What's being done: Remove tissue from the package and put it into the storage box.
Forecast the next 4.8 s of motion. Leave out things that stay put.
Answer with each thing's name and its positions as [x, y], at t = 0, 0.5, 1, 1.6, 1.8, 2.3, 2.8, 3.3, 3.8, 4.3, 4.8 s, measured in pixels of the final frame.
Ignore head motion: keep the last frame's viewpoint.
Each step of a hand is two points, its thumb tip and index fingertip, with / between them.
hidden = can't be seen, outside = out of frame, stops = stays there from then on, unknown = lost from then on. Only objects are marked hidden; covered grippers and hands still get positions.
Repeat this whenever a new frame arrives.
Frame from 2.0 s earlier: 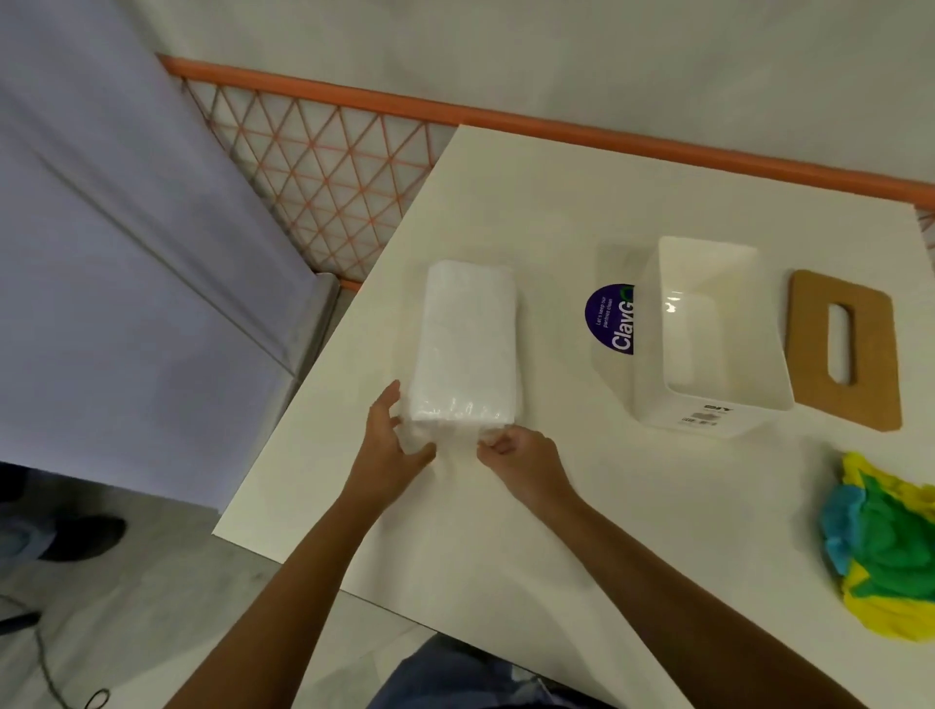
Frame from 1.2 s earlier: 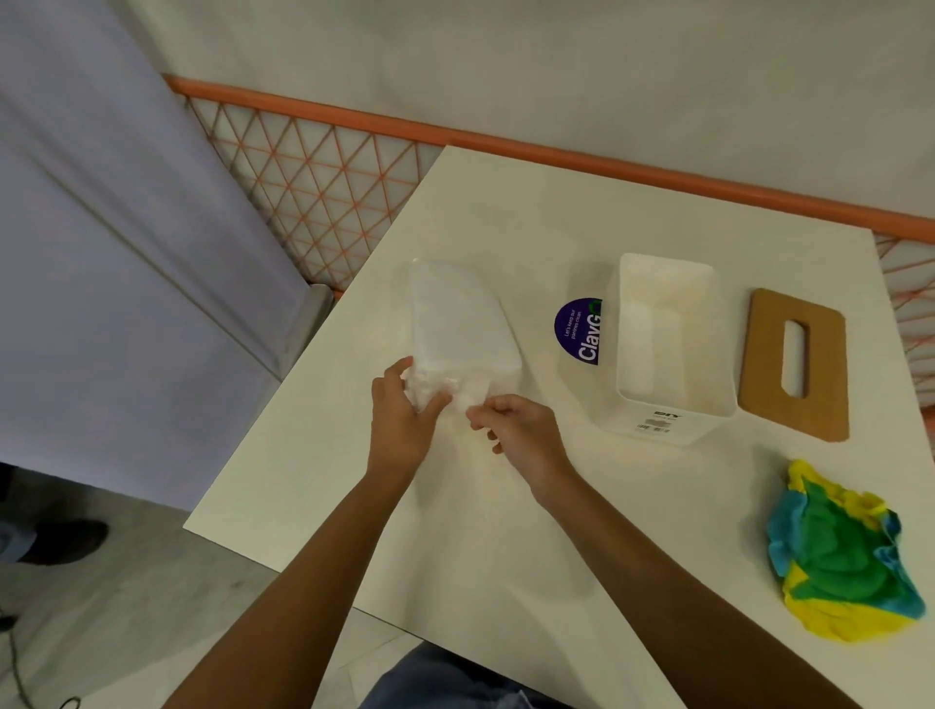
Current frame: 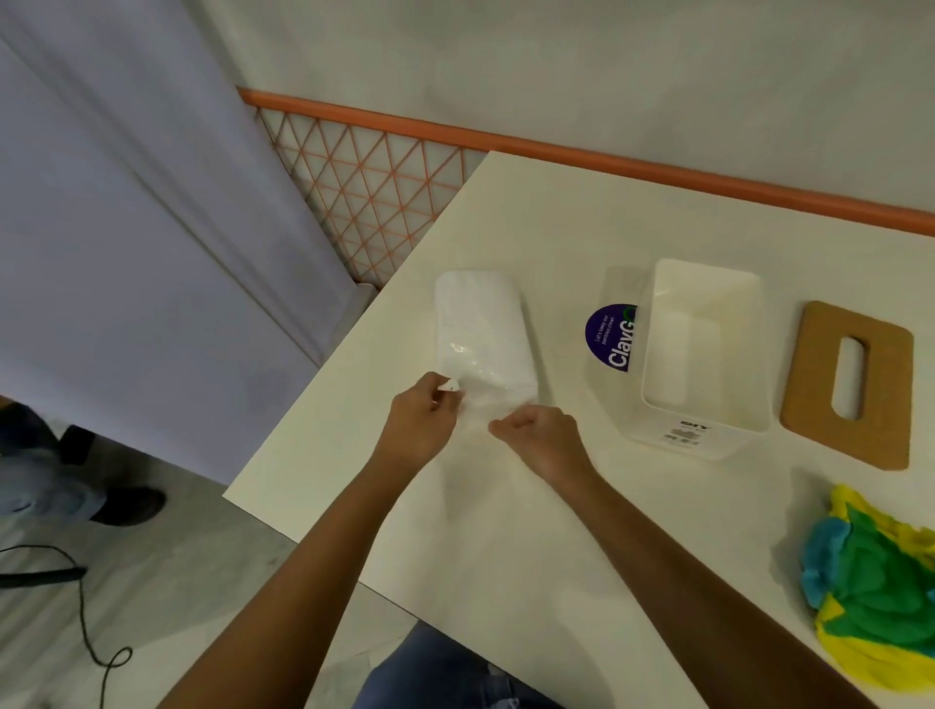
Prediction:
clear plastic tissue package: [485, 346] [467, 333] [454, 346] [463, 355] [472, 347] [464, 358] [439, 401] stops
stack of white tissues: hidden hidden hidden hidden hidden hidden hidden hidden [489, 399] [505, 402] [517, 394]
left hand: [451, 386]/[455, 385] [438, 404]/[434, 388] [415, 440]/[401, 428] [459, 478]/[466, 466] [453, 420]/[488, 386] [472, 420]/[530, 346] [447, 449]/[478, 343] [456, 441]/[473, 342] [448, 437]/[466, 342] stops
right hand: [491, 424]/[498, 429] [479, 418]/[484, 422] [515, 451]/[519, 437] [505, 449]/[494, 434] [526, 441]/[519, 422] [533, 405]/[521, 396] [541, 396]/[522, 392] [518, 383]/[521, 377] [551, 397]/[545, 376] [557, 386]/[540, 378] [563, 389]/[554, 374]

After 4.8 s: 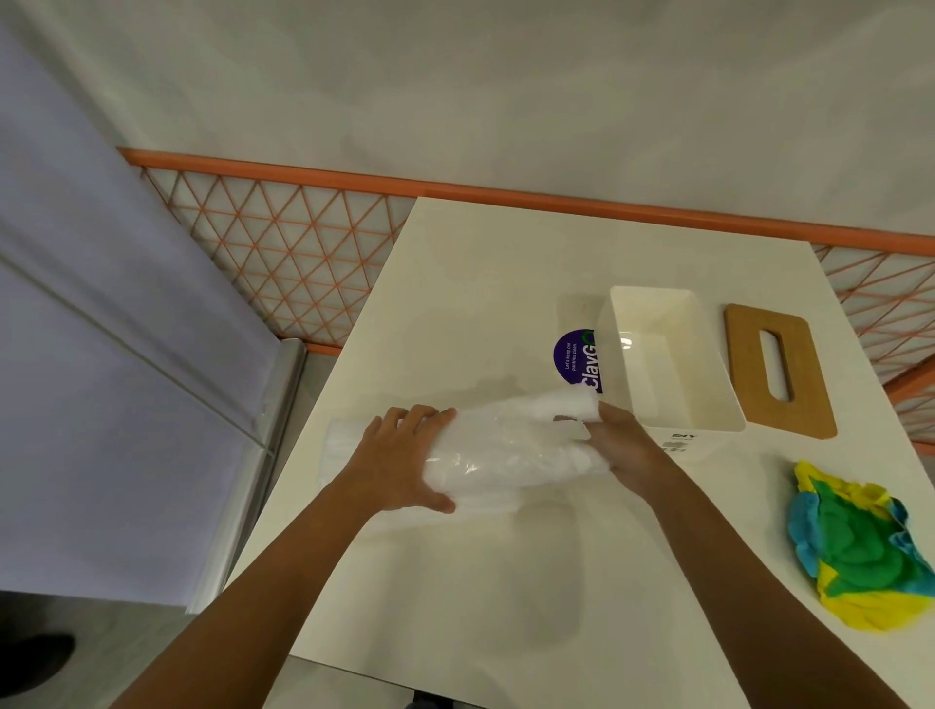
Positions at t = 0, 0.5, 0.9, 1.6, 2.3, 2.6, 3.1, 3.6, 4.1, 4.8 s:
stack of white tissues: [519, 439] [640, 388] [733, 316] [684, 322] [661, 368] [647, 384] [655, 377] stops
left hand: [459, 501]/[452, 401] [538, 407]/[483, 351] [633, 319]/[631, 336] [617, 278]/[621, 251] [654, 303]/[668, 291] [633, 313]/[640, 317] [641, 318]/[644, 294] [502, 382]/[494, 353] [469, 511]/[445, 402] [470, 502]/[447, 398]
right hand: [563, 426]/[551, 413] [680, 344]/[688, 333] [795, 280]/[797, 274] [753, 333]/[766, 316] [698, 393]/[702, 375] [686, 391]/[687, 376] [693, 382]/[671, 370] [565, 445]/[555, 436] [496, 452]/[506, 439] [521, 450]/[513, 432]

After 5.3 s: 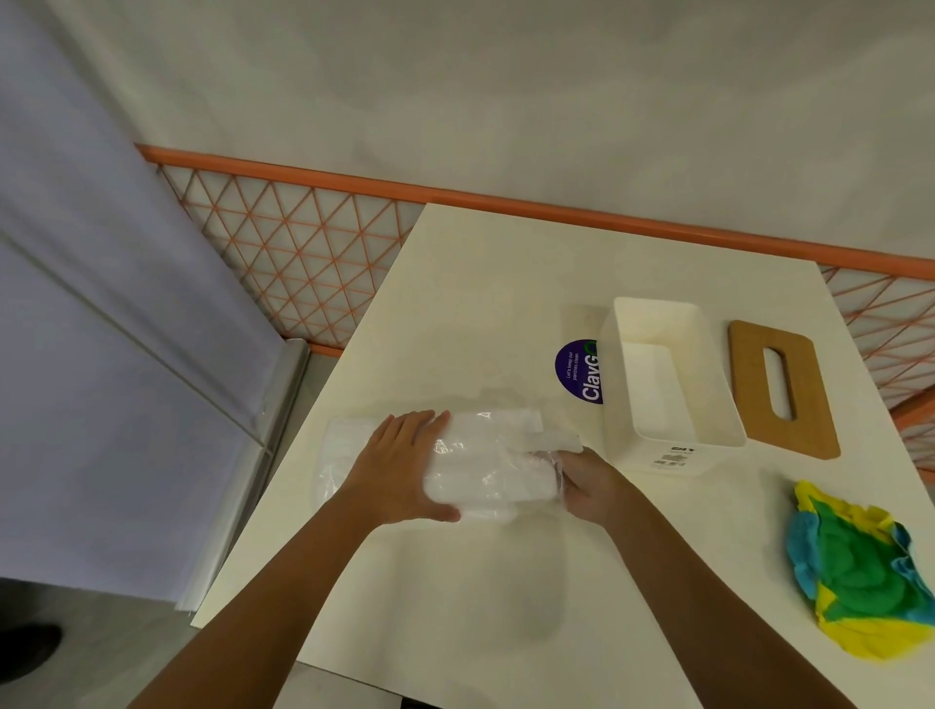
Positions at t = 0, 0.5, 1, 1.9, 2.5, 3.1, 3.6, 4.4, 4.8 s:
clear plastic tissue package: [438, 465] [439, 462] [451, 488] [451, 488] [451, 488] [451, 488] [430, 474] [431, 466] [434, 465]
stack of white tissues: [489, 460] [529, 442] [613, 410] [684, 341] [646, 395] [656, 391] stops
left hand: [465, 513]/[446, 406] [468, 528]/[442, 412] [540, 373]/[507, 346] [622, 280]/[636, 261] [635, 330]/[648, 322] [620, 321]/[622, 301] [466, 409]/[453, 379] [443, 512]/[423, 400] [439, 508]/[422, 403]
right hand: [524, 460]/[513, 444] [581, 420]/[580, 408] [671, 362]/[662, 351] [736, 375]/[739, 358] [685, 413]/[683, 396] [676, 395]/[661, 385] [562, 450]/[544, 442] [520, 457]/[501, 459] [525, 459]/[520, 442]

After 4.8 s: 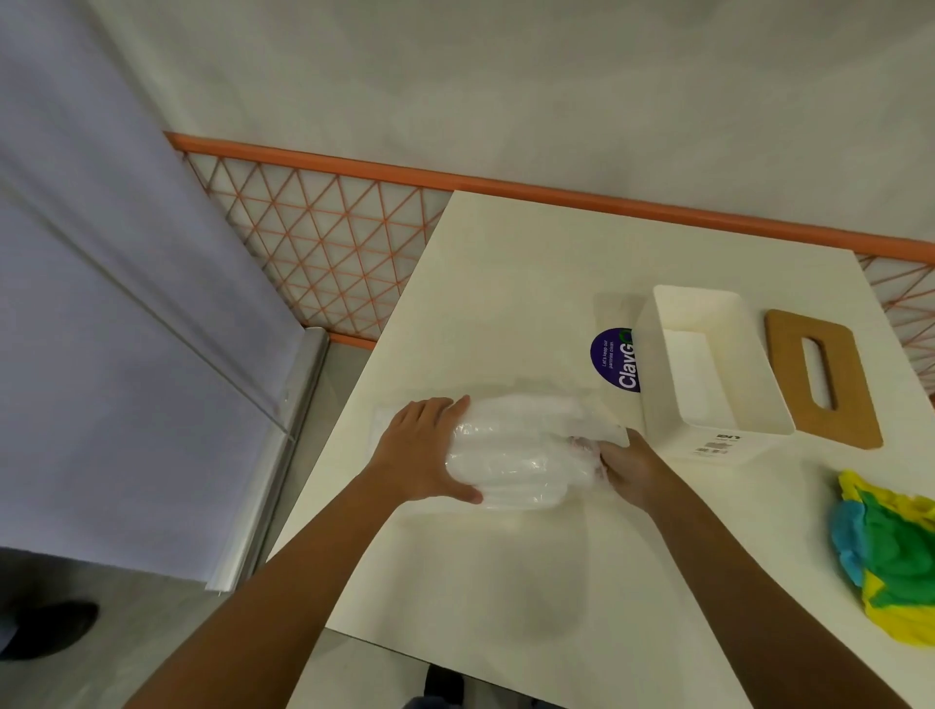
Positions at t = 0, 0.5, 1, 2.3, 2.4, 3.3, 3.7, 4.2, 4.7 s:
stack of white tissues: [519, 446] [527, 441] [534, 432] [543, 432] [545, 431] [697, 370] [786, 310] [755, 344] [745, 354]
left hand: [486, 492]/[466, 388] [484, 491]/[463, 391] [482, 488]/[460, 380] [484, 486]/[467, 389] [485, 485]/[467, 390] [573, 354]/[542, 333] [654, 280]/[643, 301] [690, 313]/[697, 322] [691, 340]/[683, 324]
right hand: [570, 445]/[563, 428] [584, 429]/[572, 418] [594, 411]/[580, 405] [602, 416]/[598, 413] [596, 422]/[593, 418] [749, 352]/[759, 329] [864, 306]/[857, 284] [808, 343]/[801, 331] [791, 370]/[786, 343]

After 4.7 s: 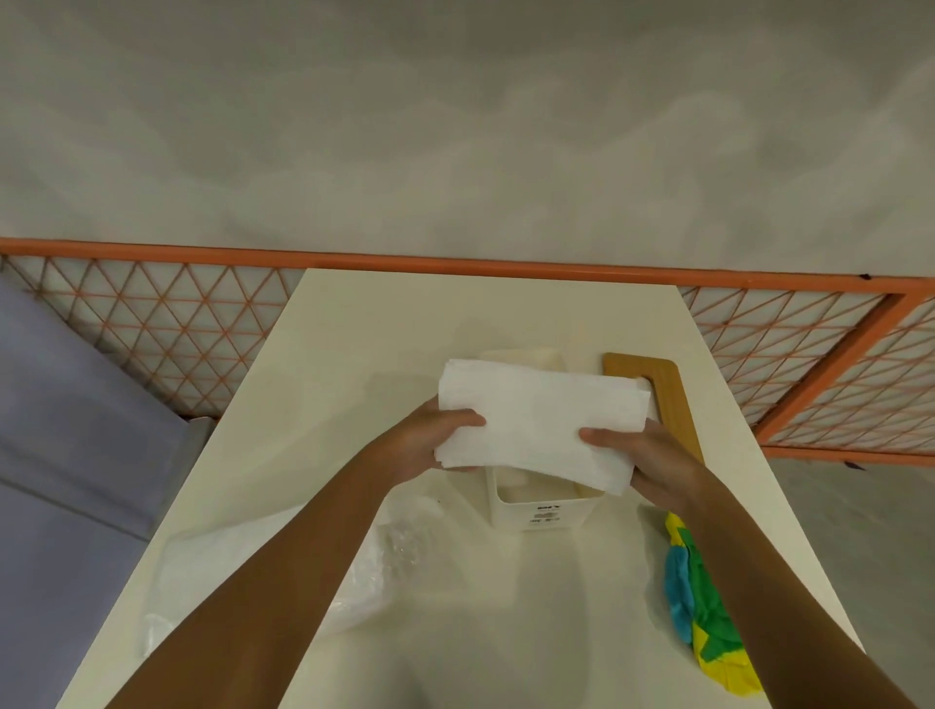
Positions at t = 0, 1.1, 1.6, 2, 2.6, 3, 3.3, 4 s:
clear plastic tissue package: [270, 577] [270, 577] [270, 577] [270, 577] [270, 577] [284, 572] [284, 569] [297, 516]
stack of white tissues: [541, 424] [549, 411] [534, 425] [530, 439] [494, 451] stops
left hand: [488, 419]/[488, 398] [530, 385]/[515, 377] [507, 393]/[503, 358] [518, 406]/[508, 401] [415, 416]/[410, 399] [321, 543]/[304, 469] [310, 626]/[295, 492] [329, 554]/[312, 445]
right hand: [577, 437]/[576, 408] [563, 409]/[561, 398] [551, 428]/[554, 411] [555, 442]/[551, 419] [481, 461]/[470, 448] [428, 514]/[415, 506] [397, 544]/[373, 522] [361, 487]/[383, 478]

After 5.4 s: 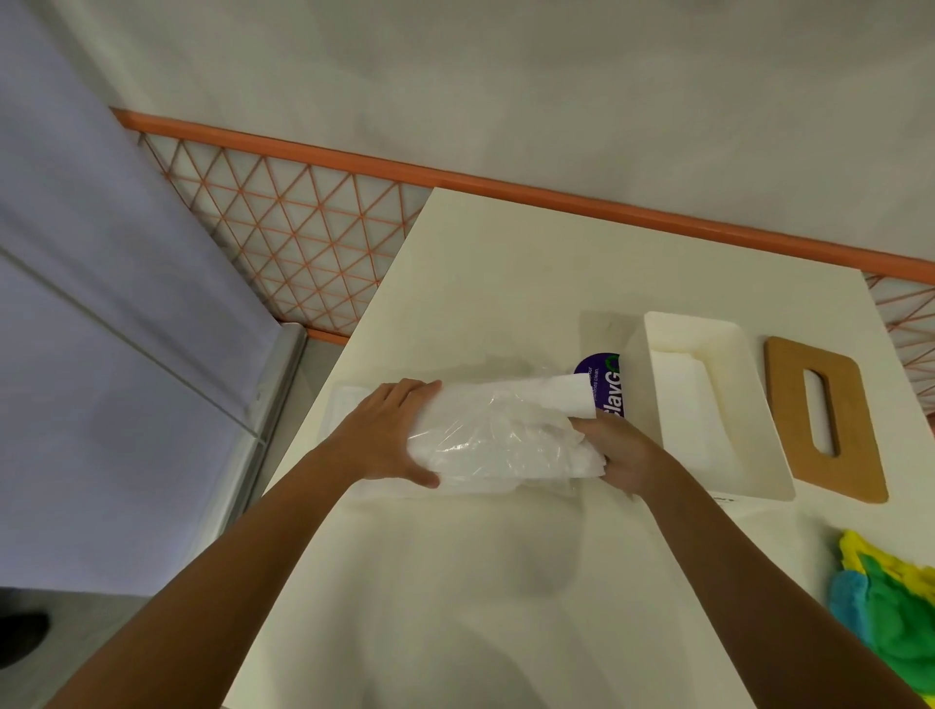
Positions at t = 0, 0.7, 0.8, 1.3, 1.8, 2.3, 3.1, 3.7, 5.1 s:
stack of white tissues: [511, 427] [629, 398] [674, 386] [732, 349] [716, 343] [729, 376] [689, 423] [691, 406] [691, 406]
left hand: [443, 481]/[438, 377] [515, 376]/[480, 331] [539, 357]/[507, 323] [632, 328]/[620, 329] [631, 311]/[615, 261] [687, 277]/[664, 248] [660, 347]/[665, 340] [622, 332]/[633, 302] [471, 474]/[450, 373]
right hand: [550, 421]/[547, 410] [684, 366]/[688, 348] [725, 354]/[735, 337] [805, 335]/[801, 324] [785, 342]/[773, 335] [774, 402]/[773, 387] [719, 431]/[725, 425] [685, 391]/[668, 379] [502, 416]/[511, 416]

